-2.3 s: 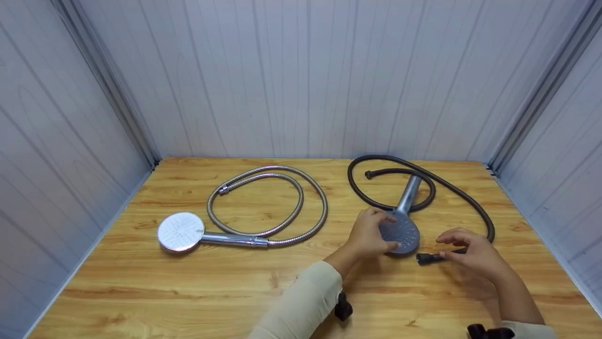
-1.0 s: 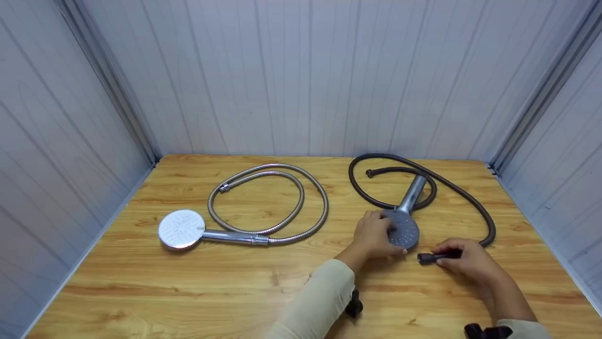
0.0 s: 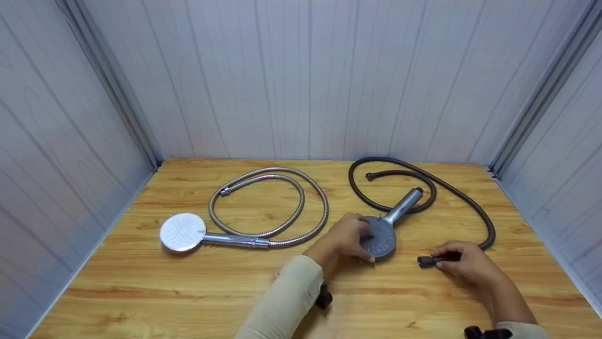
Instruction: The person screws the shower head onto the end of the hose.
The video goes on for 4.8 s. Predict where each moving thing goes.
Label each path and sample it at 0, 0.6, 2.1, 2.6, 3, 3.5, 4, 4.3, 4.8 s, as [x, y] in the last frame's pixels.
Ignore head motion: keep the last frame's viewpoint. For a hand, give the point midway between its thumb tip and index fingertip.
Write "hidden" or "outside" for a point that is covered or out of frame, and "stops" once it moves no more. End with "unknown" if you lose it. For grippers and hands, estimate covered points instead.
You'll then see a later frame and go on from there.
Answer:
dark gray shower head: [387, 224] [386, 226] [379, 228] [368, 235] [362, 235] [360, 237] [359, 239] stops
left hand: [371, 245] [369, 246] [390, 233] [380, 233] [376, 234] [377, 236] [377, 239] stops

